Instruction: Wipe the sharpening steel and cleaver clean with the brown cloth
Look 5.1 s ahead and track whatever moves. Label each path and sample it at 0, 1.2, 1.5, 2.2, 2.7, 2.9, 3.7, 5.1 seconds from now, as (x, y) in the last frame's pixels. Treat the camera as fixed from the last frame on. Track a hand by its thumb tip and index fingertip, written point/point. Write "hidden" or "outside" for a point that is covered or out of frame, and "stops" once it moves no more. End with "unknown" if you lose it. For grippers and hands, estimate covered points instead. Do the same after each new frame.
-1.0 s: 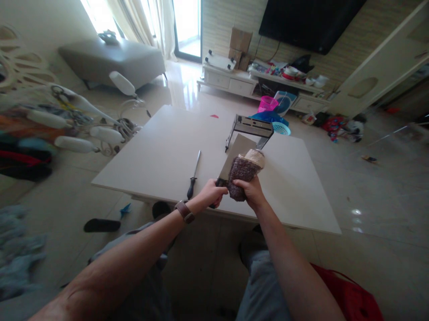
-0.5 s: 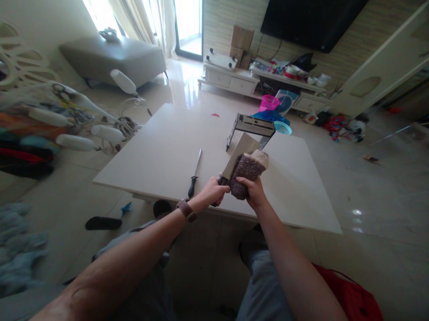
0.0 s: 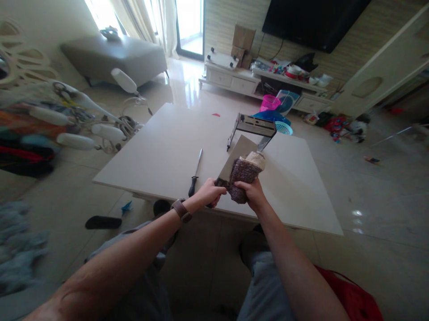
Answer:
right hand: (235, 182)/(238, 172) (234, 182)/(239, 171) (234, 182)/(238, 172) (234, 181)/(237, 172) (233, 177)/(237, 171) (235, 177)/(237, 171) (232, 180)/(236, 172) (248, 173)/(245, 168)

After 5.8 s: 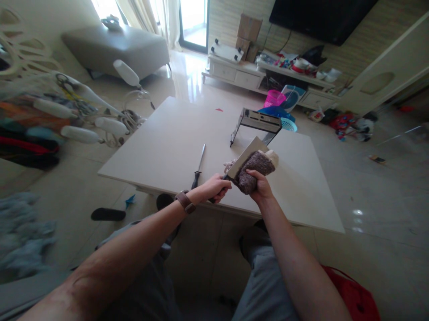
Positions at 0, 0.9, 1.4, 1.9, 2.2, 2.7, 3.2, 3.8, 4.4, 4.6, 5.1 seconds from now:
steel cleaver with black handle: (242, 160) (236, 176) (239, 175) (239, 178) (238, 178) (238, 178) (240, 176) (242, 164) (236, 164) (241, 166) (240, 172)
brown and cream fuzzy cloth: (257, 169) (275, 167) (273, 165) (271, 168) (270, 169) (271, 168) (272, 168) (262, 167) (264, 166) (273, 166) (270, 168)
left hand: (232, 188)/(224, 189) (218, 191)/(206, 190) (224, 193)/(214, 192) (223, 194)/(215, 194) (223, 195)/(215, 194) (223, 195)/(214, 195) (226, 193)/(215, 193) (232, 191)/(224, 191) (222, 184)/(213, 184) (223, 187)/(215, 186) (225, 192)/(215, 191)
right hand: (246, 170)/(246, 165) (265, 169)/(266, 165) (263, 166)/(264, 163) (261, 168)/(261, 164) (260, 168)/(260, 165) (260, 169)/(259, 164) (262, 167)/(262, 163) (252, 168)/(253, 164) (252, 170)/(258, 162) (262, 166)/(266, 161) (262, 167)/(262, 163)

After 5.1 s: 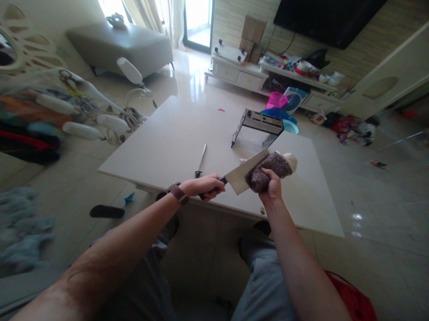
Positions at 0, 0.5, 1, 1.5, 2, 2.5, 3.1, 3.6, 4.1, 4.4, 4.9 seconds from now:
steel cleaver with black handle: (241, 173) (238, 180) (244, 177) (243, 167) (242, 165) (242, 158) (242, 158) (239, 158) (240, 158) stops
brown and cream fuzzy cloth: (271, 169) (277, 170) (287, 169) (263, 169) (262, 169) (263, 168) (253, 171) stops
left hand: (225, 192)/(215, 192) (216, 194)/(209, 192) (224, 191)/(214, 189) (230, 191)/(224, 189) (229, 189)/(223, 187) (230, 184)/(223, 183) (231, 187)/(225, 188) (227, 185)/(222, 184) (229, 187)/(223, 187) (231, 189)/(224, 189) (231, 190)/(224, 190)
right hand: (263, 169)/(263, 164) (267, 170)/(269, 166) (277, 166)/(277, 162) (252, 169)/(254, 165) (250, 171)/(253, 165) (252, 170)/(256, 164) (240, 174)/(245, 166) (240, 177)/(245, 168) (247, 172)/(249, 166) stops

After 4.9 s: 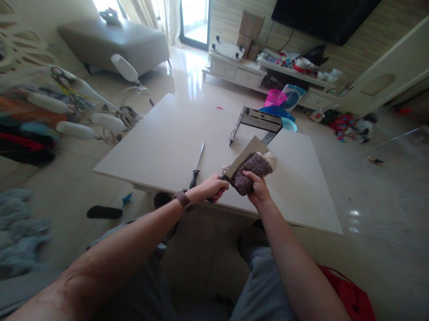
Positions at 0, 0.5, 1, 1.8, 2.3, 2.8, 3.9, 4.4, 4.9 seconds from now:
steel cleaver with black handle: (240, 160) (240, 164) (242, 176) (242, 173) (240, 171) (240, 171) (241, 169) (240, 162) (239, 171)
brown and cream fuzzy cloth: (253, 170) (259, 169) (275, 166) (268, 167) (264, 168) (263, 167) (263, 167) (258, 169) (268, 168)
left hand: (229, 189)/(222, 189) (228, 190)/(222, 189) (226, 197)/(219, 197) (226, 195)/(220, 195) (227, 193)/(222, 193) (227, 193)/(221, 193) (227, 193)/(221, 193) (230, 190)/(223, 189) (228, 196)/(218, 192)
right hand: (242, 172)/(245, 166) (248, 169)/(250, 164) (264, 166)/(265, 162) (259, 166)/(259, 162) (254, 167)/(255, 163) (253, 168)/(254, 163) (253, 168)/(254, 163) (246, 169)/(248, 165) (258, 167)/(260, 162)

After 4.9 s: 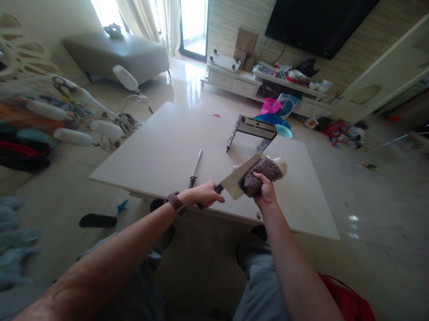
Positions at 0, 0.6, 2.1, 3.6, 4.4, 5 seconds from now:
steel cleaver with black handle: (235, 177) (234, 181) (249, 166) (244, 156) stops
brown and cream fuzzy cloth: (263, 174) (274, 171) (268, 172) (255, 171) stops
left hand: (225, 202)/(215, 198) (216, 201)/(203, 198) (240, 195)/(231, 195) (235, 189)/(232, 189) stops
right hand: (253, 173)/(255, 169) (263, 172)/(265, 167) (258, 171)/(257, 166) (242, 173)/(247, 165) stops

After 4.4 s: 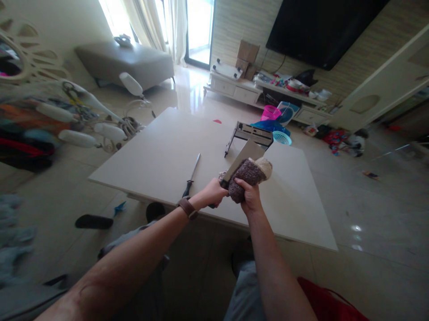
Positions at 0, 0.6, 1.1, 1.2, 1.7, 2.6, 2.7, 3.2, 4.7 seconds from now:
left hand: (230, 195)/(226, 194) (229, 194)/(225, 194) (222, 191)/(217, 190) (223, 192)/(218, 191) (225, 195)/(222, 195) (225, 196)/(222, 196) (225, 196)/(221, 196) (224, 196)/(222, 195) (221, 194)/(217, 193)

